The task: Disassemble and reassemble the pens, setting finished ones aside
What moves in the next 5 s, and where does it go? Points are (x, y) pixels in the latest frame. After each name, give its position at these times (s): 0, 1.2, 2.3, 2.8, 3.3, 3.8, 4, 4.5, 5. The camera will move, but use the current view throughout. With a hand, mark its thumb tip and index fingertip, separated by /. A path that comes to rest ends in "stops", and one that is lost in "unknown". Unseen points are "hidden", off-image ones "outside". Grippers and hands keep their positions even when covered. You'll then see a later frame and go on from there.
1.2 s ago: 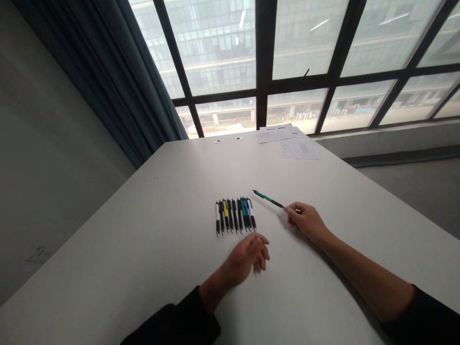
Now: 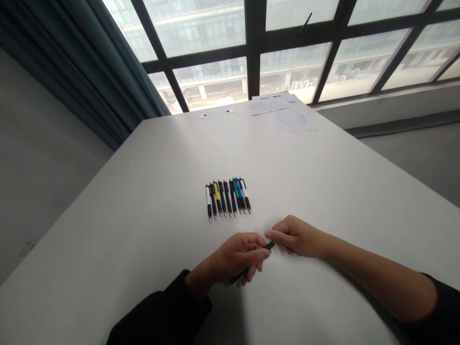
silver pen tip cone: hidden hidden hidden hidden (274, 232) (281, 223) (283, 219) (288, 213) hidden
left hand: (270, 254)/(264, 257) (264, 239)/(270, 238) (265, 240)/(266, 239) stops
right hand: (263, 237)/(286, 252) (265, 234)/(269, 234) (265, 234)/(277, 238) (265, 234)/(277, 238) (271, 239)/(274, 233) (293, 221)/(294, 217) (296, 223)/(294, 222) (289, 217)/(286, 216) (285, 229)/(285, 227)

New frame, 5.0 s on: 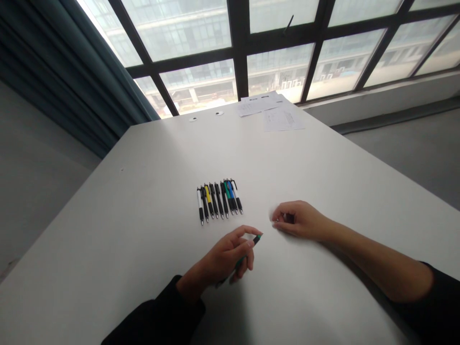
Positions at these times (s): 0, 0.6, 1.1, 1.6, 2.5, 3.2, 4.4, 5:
green pen barrel with black grip: (241, 261) (241, 260) (235, 269) (235, 269) (234, 268) (234, 269) (236, 268) (240, 264)
thin black ink refill: hidden (265, 238) (260, 256) (265, 252) (264, 248) (264, 248) (279, 237) (277, 232)
left hand: (255, 241)/(259, 238) (258, 245)/(262, 241) (266, 263)/(259, 258) (264, 259)/(258, 267) (262, 256)/(258, 263) (263, 257)/(258, 264) (265, 262)/(260, 271) (261, 265)/(263, 268)
right hand: (276, 226)/(275, 224) (268, 245)/(265, 242) (279, 253)/(282, 255) (284, 253)/(294, 256) (279, 234)/(286, 239) (282, 232)/(287, 236) (300, 241)/(303, 245) (292, 243)/(297, 246)

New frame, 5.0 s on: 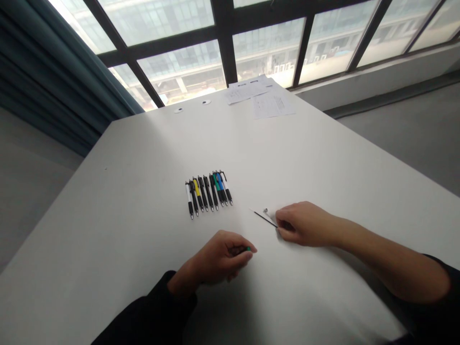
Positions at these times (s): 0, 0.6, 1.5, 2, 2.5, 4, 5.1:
green pen barrel with black grip: (231, 254) (257, 242) (256, 236) (256, 236) (254, 237) (232, 236) (248, 257)
thin black ink refill: (267, 220) (268, 223) (268, 223) (268, 223) (271, 217) (271, 207) (269, 229)
left hand: (251, 254)/(254, 256) (275, 269)/(286, 263) (235, 229)/(228, 236) (236, 232)/(229, 234) (256, 244)/(260, 238) (241, 232)/(246, 234) (257, 243)/(259, 255)
right hand: (282, 230)/(287, 233) (274, 212)/(290, 216) (275, 211)/(290, 214) (274, 213)/(288, 217) (278, 229)/(281, 225) (282, 198)/(277, 198) (268, 239)/(252, 218)

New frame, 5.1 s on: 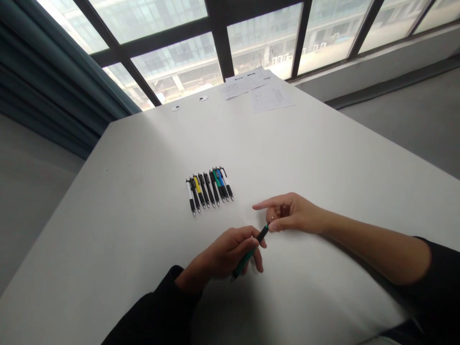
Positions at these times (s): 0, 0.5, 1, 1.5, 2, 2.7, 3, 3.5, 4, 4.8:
small metal pen spring: (271, 209) (271, 209) (271, 209) (271, 209) (271, 209) (269, 209) (269, 211) (268, 216) (268, 218) (270, 220)
thin black ink refill: (270, 222) (268, 220) (265, 218) (263, 217) (249, 209) (253, 213) (259, 215) (263, 218) hidden hidden
left hand: (258, 237)/(262, 248) (260, 240)/(255, 247) (260, 241)/(256, 246) (258, 238)/(255, 244) (250, 229)/(253, 236) (253, 231)/(256, 238) (257, 235)/(256, 243) (257, 237)/(254, 246) (259, 240)/(256, 249) (260, 241)/(256, 250)
right hand: (269, 233)/(253, 212) (269, 227)/(267, 222) (267, 226)/(265, 224) (270, 224)/(270, 221) (278, 206)/(278, 205) (277, 210)/(276, 212) (271, 216)/(276, 218) (270, 217)/(277, 218) (270, 216)/(276, 217) (269, 218)/(273, 221)

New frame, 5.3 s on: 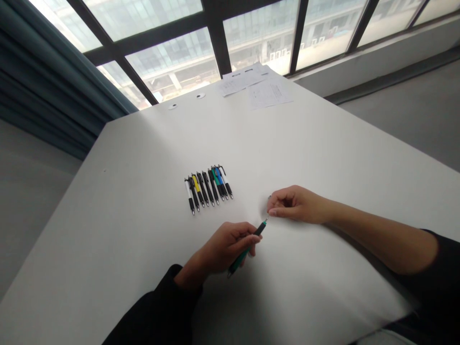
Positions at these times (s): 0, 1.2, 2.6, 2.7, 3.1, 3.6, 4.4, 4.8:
silver pen tip cone: (270, 197) (270, 197) (272, 211) (270, 212) (267, 217) (269, 220) stops
right hand: (269, 214)/(273, 217) (271, 227)/(267, 223) (271, 217)/(265, 212) (270, 218)/(265, 213) (269, 223)/(263, 217) (264, 227)/(266, 224) (268, 234)/(267, 227) (269, 233)/(270, 231)

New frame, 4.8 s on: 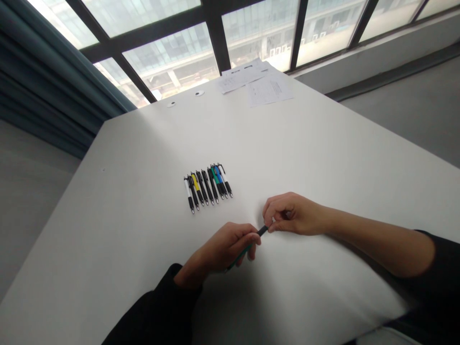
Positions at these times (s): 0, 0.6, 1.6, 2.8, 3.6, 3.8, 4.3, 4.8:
green pen barrel with black grip: (247, 248) (247, 247) (247, 248) (244, 215) (244, 215) (244, 215) (245, 215) (246, 207)
left hand: (258, 236)/(255, 250) (258, 236)/(255, 250) (260, 240)/(255, 250) (237, 210)/(222, 192) (242, 211)/(234, 188) (242, 212)/(234, 190) (244, 209)/(232, 190) (240, 204)/(216, 184)
right hand: (268, 232)/(269, 231) (266, 235)/(265, 224) (267, 232)/(276, 232) (261, 244)/(271, 254) (250, 247)/(258, 258) (250, 243)/(259, 256) (252, 247)/(273, 246) (267, 224)/(271, 227)

